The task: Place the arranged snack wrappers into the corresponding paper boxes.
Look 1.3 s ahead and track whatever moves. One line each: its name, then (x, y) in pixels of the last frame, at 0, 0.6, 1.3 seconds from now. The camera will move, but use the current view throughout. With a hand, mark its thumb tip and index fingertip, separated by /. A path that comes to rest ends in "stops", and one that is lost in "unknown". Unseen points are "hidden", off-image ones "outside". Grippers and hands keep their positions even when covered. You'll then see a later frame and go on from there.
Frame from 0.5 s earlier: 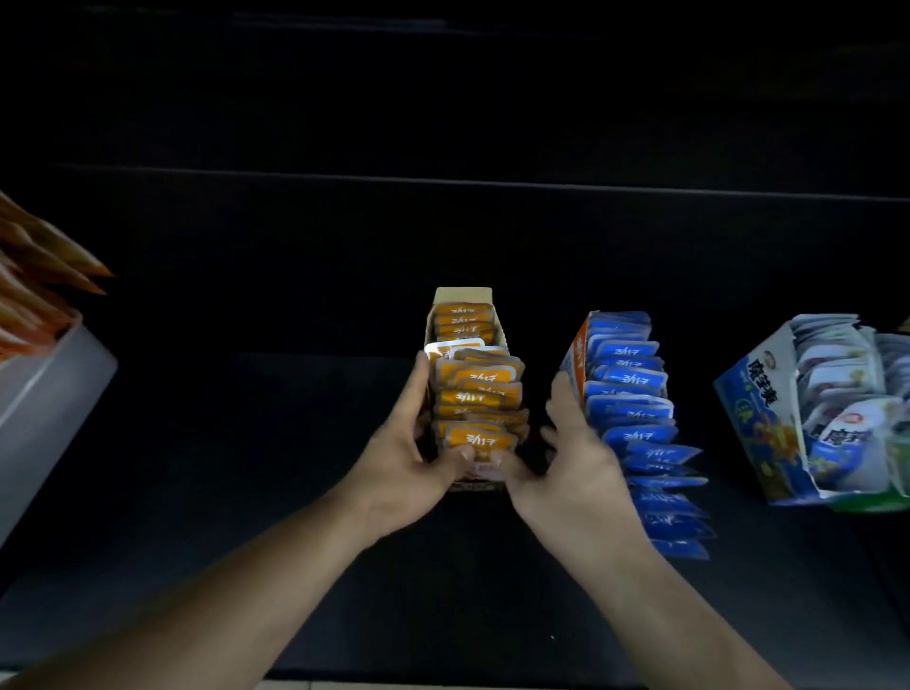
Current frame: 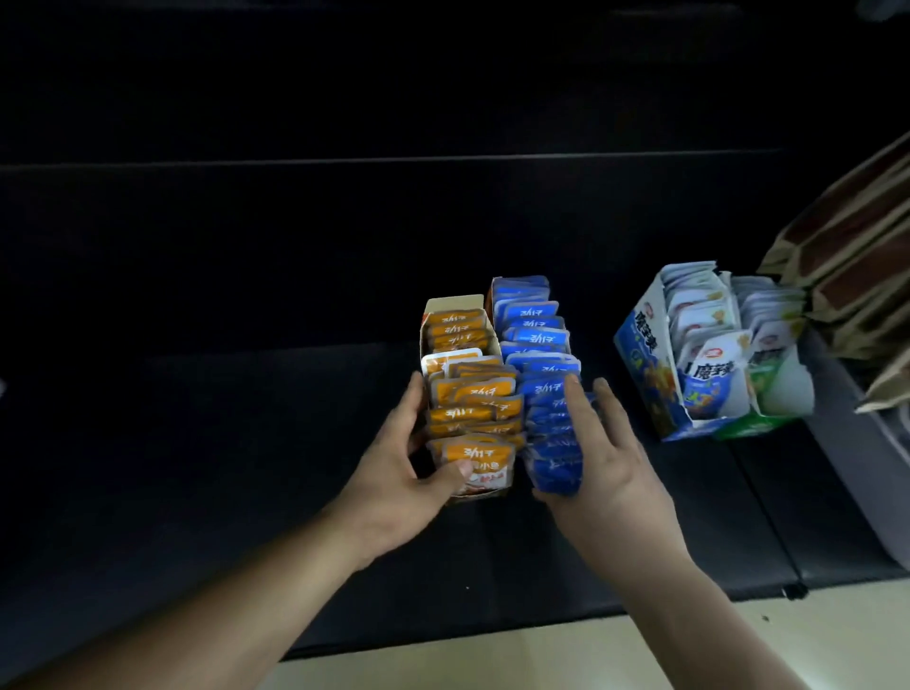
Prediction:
paper box of orange snack packets: (468, 394) (548, 361) (553, 352)
paper box of blue snack packets: (540, 377) (617, 350) (630, 332)
left hand: (466, 467)/(415, 369) (550, 413)/(521, 337) (552, 402)/(515, 334)
right hand: (528, 480)/(575, 366) (600, 457)/(635, 372) (579, 409)/(581, 350)

